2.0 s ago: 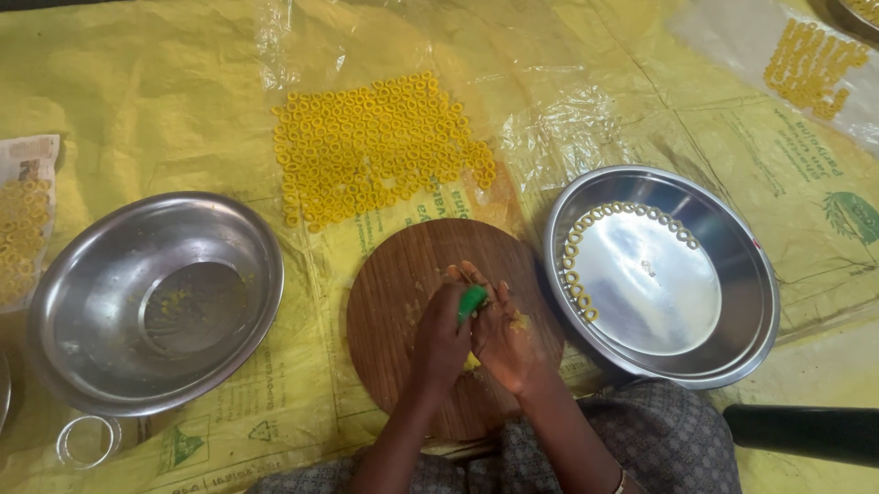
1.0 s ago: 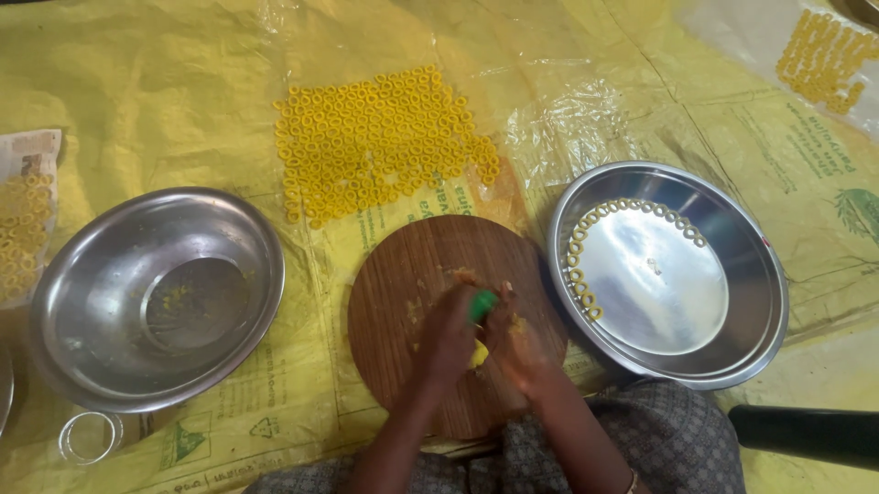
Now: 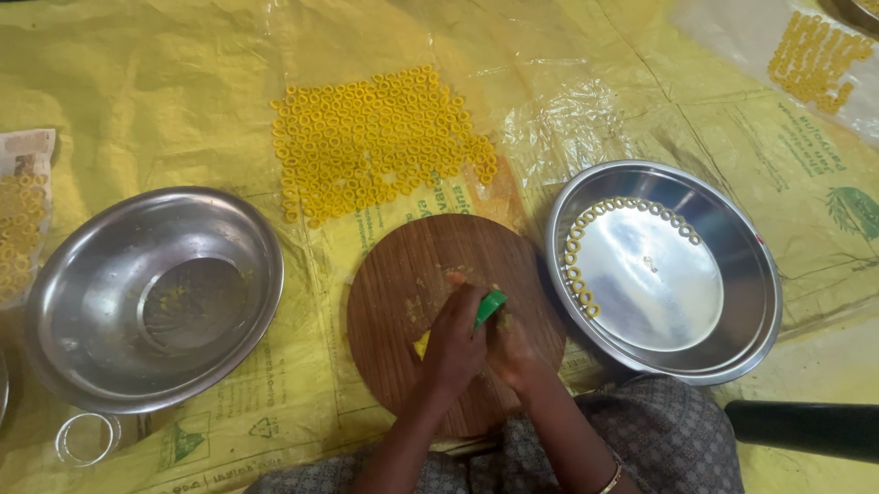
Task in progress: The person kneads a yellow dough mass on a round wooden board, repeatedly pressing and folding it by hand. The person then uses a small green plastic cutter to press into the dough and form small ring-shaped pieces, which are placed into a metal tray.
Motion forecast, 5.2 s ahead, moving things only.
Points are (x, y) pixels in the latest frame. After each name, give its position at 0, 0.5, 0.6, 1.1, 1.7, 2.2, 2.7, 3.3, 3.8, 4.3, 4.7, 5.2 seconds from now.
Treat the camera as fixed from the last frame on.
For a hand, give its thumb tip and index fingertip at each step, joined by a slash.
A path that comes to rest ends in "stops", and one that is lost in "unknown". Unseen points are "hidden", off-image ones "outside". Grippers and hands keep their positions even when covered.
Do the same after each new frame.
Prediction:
small green plastic cutter: (489, 306) (493, 311) (495, 312) (472, 294) (467, 295) (477, 296) (476, 297) (484, 308) (416, 281) (409, 286) (485, 259) hidden
left hand: (484, 312)/(488, 295) (485, 317)/(489, 294) (485, 320)/(490, 295) (472, 309)/(478, 282) (461, 312)/(472, 280) (472, 312)/(487, 289) (466, 317)/(486, 287) (488, 317)/(493, 298) (424, 273)/(417, 266) (418, 278)/(404, 261) (434, 291)/(410, 264) (405, 344)/(370, 298)
right hand: (482, 318)/(480, 300) (493, 284)/(466, 287) (491, 281)/(459, 281) (474, 313)/(469, 299) (488, 287)/(465, 290) (480, 290)/(466, 285) (488, 286)/(472, 277) (499, 276)/(460, 269) (462, 293)/(464, 261) (437, 304)/(438, 269) (490, 273)/(489, 253) (487, 282)/(472, 262)

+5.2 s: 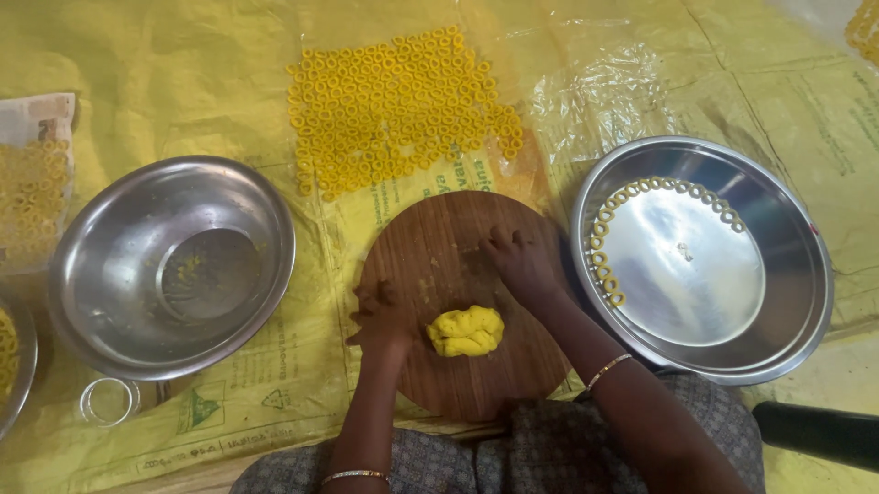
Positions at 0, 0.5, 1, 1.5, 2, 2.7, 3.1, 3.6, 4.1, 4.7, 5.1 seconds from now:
small green plastic cutter: hidden hidden hidden (492, 286) (494, 289) (499, 291) (493, 272) (509, 314) (481, 257) (485, 263) (476, 258)
right hand: (504, 265)/(489, 244) (514, 320)/(504, 303) (501, 276)/(484, 256) (502, 297)/(486, 275) (518, 306)/(508, 291) (509, 303)/(498, 275) (504, 273)/(489, 255) (522, 320)/(510, 304) (495, 266)/(479, 249) (502, 272)/(484, 257) (514, 322)/(501, 307)

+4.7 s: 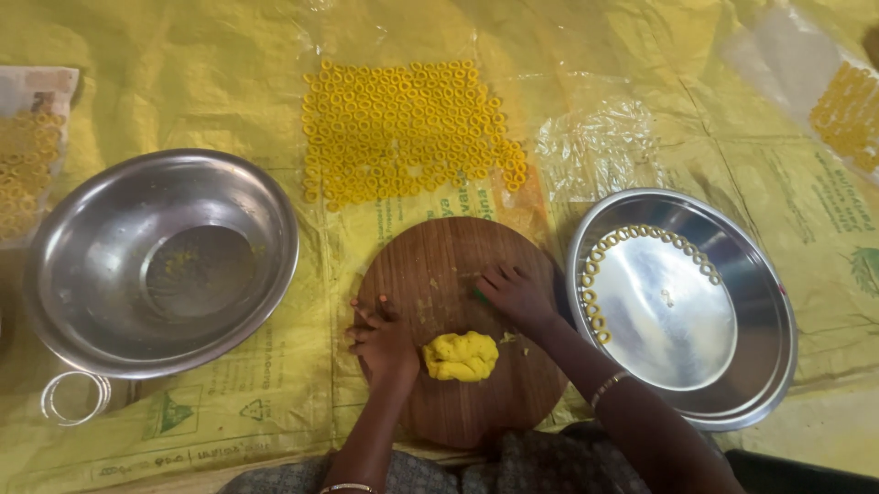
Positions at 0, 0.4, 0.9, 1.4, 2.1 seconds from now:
small green plastic cutter: (482, 291) (475, 284) (465, 276) (509, 342) (522, 315)
yellow dough lump: (460, 357) (460, 357) (460, 357) (460, 357) (467, 382)
left hand: (406, 353)/(377, 297) (404, 354)/(376, 299) (404, 351)/(376, 294) (399, 350)/(374, 295) (492, 373)/(483, 366)
right hand: (498, 301)/(482, 284) (506, 352)/(495, 336) (478, 285)/(465, 267) (516, 355)/(502, 335) (517, 315)/(523, 303)

